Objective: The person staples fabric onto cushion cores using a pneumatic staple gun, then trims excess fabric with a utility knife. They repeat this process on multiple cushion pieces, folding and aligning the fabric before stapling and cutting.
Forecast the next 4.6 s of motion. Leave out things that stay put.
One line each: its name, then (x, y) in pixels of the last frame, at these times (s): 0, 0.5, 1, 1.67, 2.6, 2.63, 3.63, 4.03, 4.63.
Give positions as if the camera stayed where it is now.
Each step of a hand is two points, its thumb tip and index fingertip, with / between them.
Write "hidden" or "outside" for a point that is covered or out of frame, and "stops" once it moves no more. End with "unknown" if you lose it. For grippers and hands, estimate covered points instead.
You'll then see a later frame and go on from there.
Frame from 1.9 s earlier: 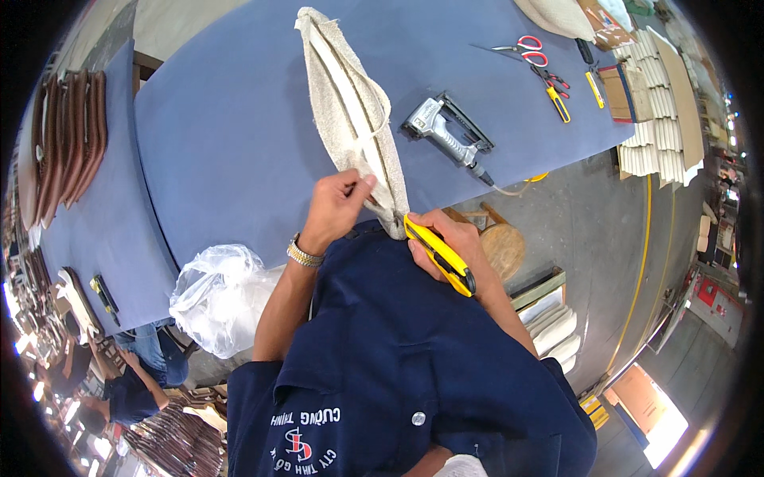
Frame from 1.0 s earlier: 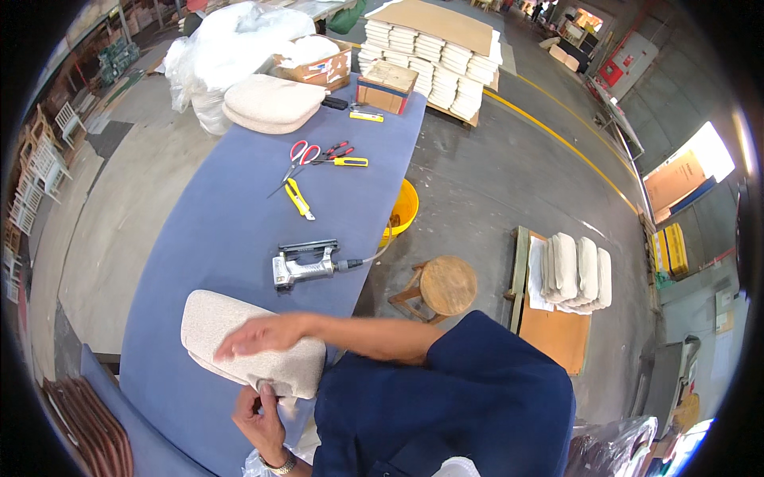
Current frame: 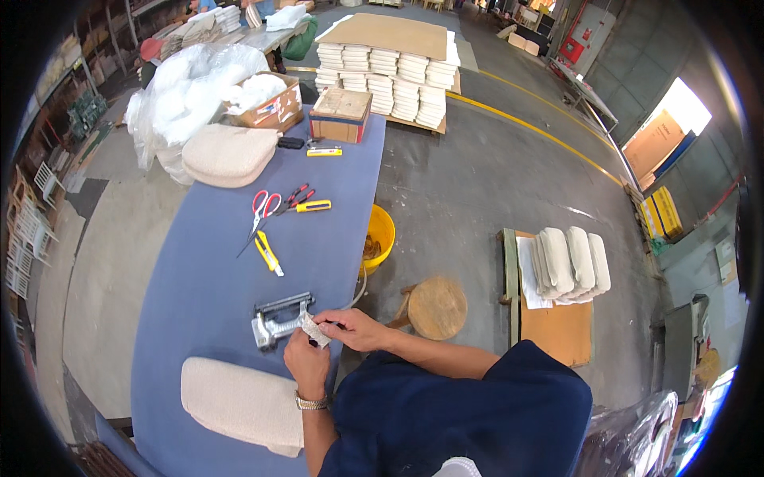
beige fabric strip: (314, 328) (379, 276) (450, 270) hidden hidden hidden hidden hidden hidden
left hand: (322, 335)/(316, 333) (388, 294)/(383, 286) (297, 369)/(283, 367) (331, 419)/(321, 424) (378, 459)/(372, 454) (382, 464)/(375, 457) outside outside (382, 427)/(380, 420)
right hand: (321, 329)/(312, 323) (389, 277)/(387, 282) (439, 256)/(438, 263) (389, 243)/(389, 246) (379, 375)/(379, 374) (383, 386)/(382, 384) (379, 381)/(370, 376) (417, 410)/(415, 409) (393, 412)/(392, 410)

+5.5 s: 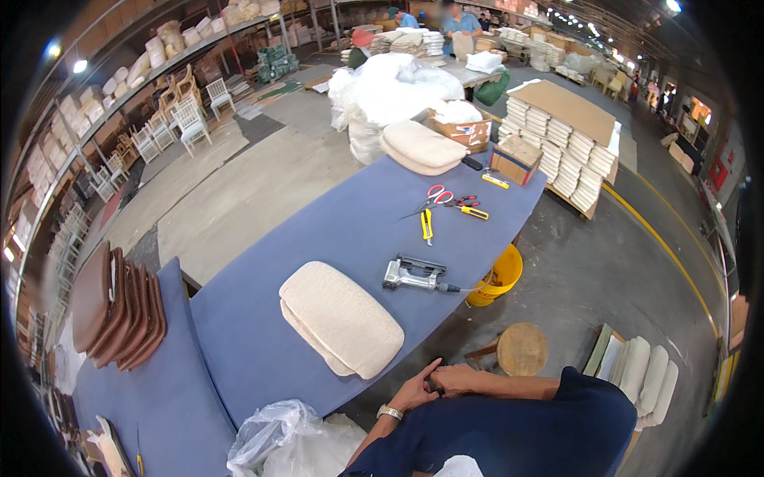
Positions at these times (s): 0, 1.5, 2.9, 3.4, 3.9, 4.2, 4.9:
beige fabric-covered cushion: (341, 318) (341, 318) (337, 319) (334, 311) (310, 301) (330, 317) (330, 296)
silver pneumatic staple gun: (414, 274) (407, 258) stops
right hand: (440, 396)/(439, 386) (415, 268)/(409, 254) (365, 303)/(366, 308) (338, 303)/(333, 292) (328, 291)/(297, 287) (340, 310)/(315, 303) (316, 259)/(321, 268)

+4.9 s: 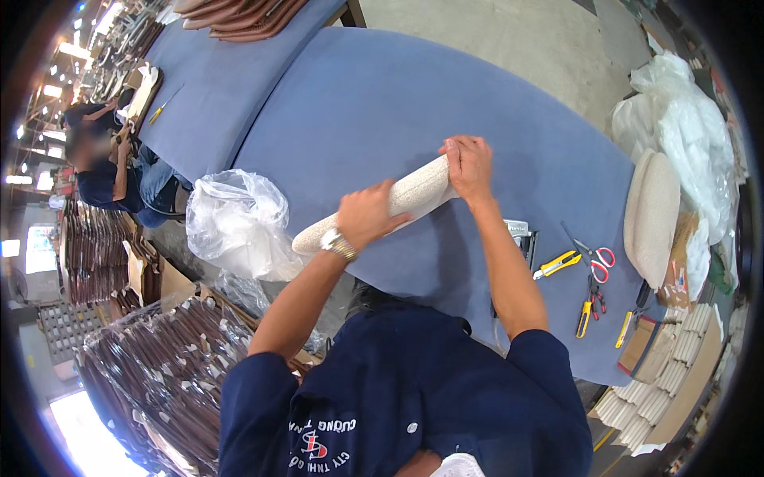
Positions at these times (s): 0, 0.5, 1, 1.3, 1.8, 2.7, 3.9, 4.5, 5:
beige fabric-covered cushion: (394, 200) (392, 210) (438, 205) (424, 211) (428, 203) (378, 182) (397, 197) (387, 204) (390, 203)
silver pneumatic staple gun: (522, 247) (522, 247) (522, 247) (522, 247) (522, 247) (522, 247) (441, 279) (419, 288) (459, 273)
left hand: (412, 217)/(391, 188) (403, 226)/(382, 194) (407, 261)/(384, 232) (401, 257)/(379, 226) (393, 259)/(372, 225) (283, 225)/(301, 222) (378, 264)/(369, 276) (386, 269)/(371, 224) (386, 267)/(372, 226)
right hand: (450, 141)/(446, 150) (471, 145)/(459, 149) (487, 104)/(487, 113) (438, 128)/(444, 107) (429, 160)/(439, 154) (476, 138)/(473, 124) (437, 284)/(445, 272) (421, 300)/(425, 289) (454, 287)/(465, 272)

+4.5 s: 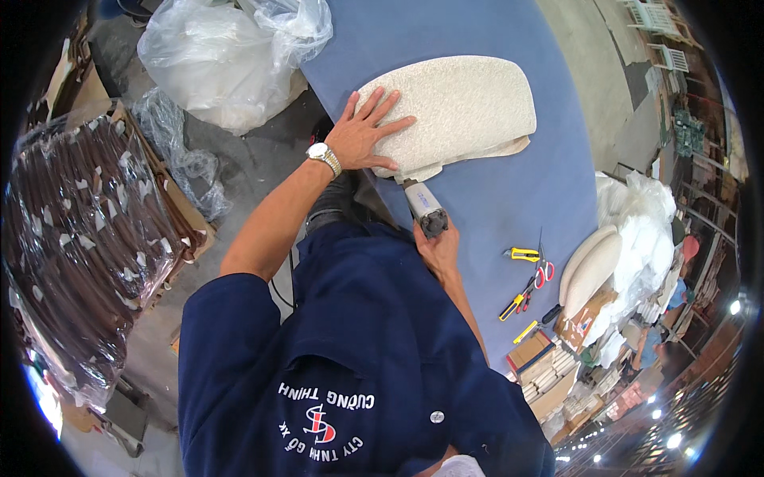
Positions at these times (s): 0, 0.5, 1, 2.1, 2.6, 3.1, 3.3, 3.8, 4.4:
beige fabric-covered cushion: (446, 113) (447, 113) (477, 127) (499, 185) (461, 231) (393, 224) (503, 230) (672, 255) (193, 265)
silver pneumatic staple gun: (425, 210) (459, 215) (498, 229) stops
left hand: (395, 171)/(414, 119) (393, 169)/(411, 121) (408, 142)/(400, 91) (420, 178)/(409, 168) (200, 92)/(262, 58) (285, 87)/(311, 87) (489, 99)/(493, 90) (623, 356)/(650, 285) (162, 361)/(154, 323)
right hand: (416, 223)/(424, 213) (446, 225)/(460, 217) (480, 191)/(497, 180) (588, 151)/(579, 149) (545, 347)/(577, 295) (404, 300)/(424, 277) (456, 293)/(464, 272) (581, 234)/(569, 203) (249, 101)/(257, 90)

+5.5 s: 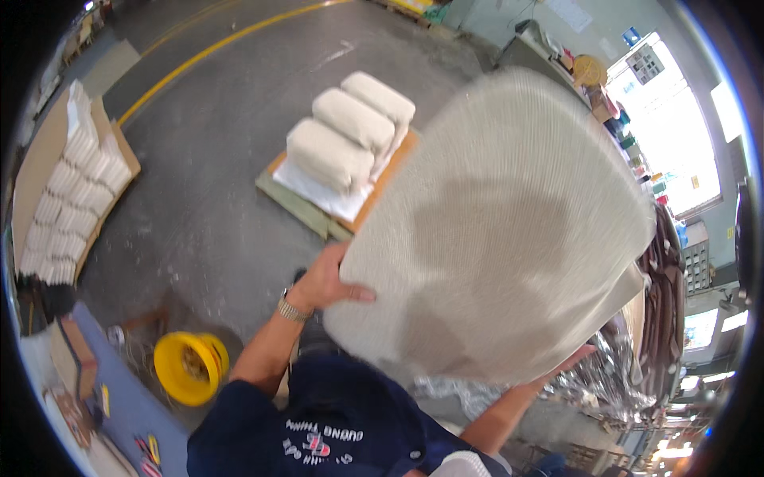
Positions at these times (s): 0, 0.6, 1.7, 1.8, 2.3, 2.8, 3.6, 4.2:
beige fabric-covered cushion: (495, 238) (329, 230) (323, 152) (327, 152) (327, 152) hidden hidden hidden
left hand: (377, 304)/(382, 250) (265, 199)/(273, 217) (290, 138)/(281, 139) (282, 155)/(270, 151) (308, 135)/(307, 134) (417, 269)/(421, 271) (422, 275)/(426, 272) (374, 466)/(378, 463)
right hand: (578, 348)/(567, 307) (403, 256)/(404, 260) (356, 192)/(362, 199) (349, 212)/(353, 219) (263, 282)/(260, 288) (352, 327)/(351, 326) (329, 367)/(325, 367) (302, 410)/(301, 406)

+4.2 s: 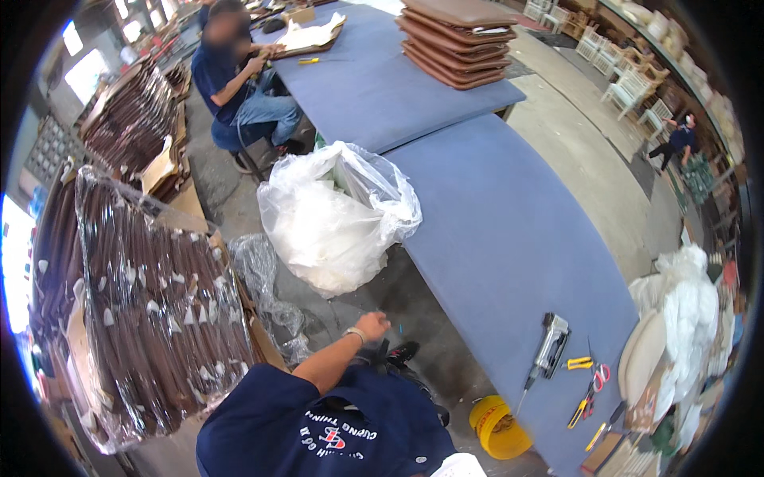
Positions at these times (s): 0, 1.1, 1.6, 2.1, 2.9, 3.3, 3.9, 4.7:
beige fabric-covered cushion: (646, 354) (646, 354) (628, 355) (613, 301) (455, 262) (487, 283) (476, 275) (529, 218)
left hand: (388, 325)/(383, 317) (391, 315)/(387, 313) (428, 342)/(410, 342) (464, 294)/(450, 291) (374, 230)/(376, 230) (414, 245)/(412, 261) (420, 265)/(408, 249) (553, 228)/(536, 182)
right hand: (423, 411)/(422, 412) (594, 396)/(601, 392) (618, 399)/(618, 399) (605, 366)/(609, 357) (545, 272)/(539, 269) (577, 281)/(567, 274) (550, 273)/(538, 276) (574, 173)/(564, 151)

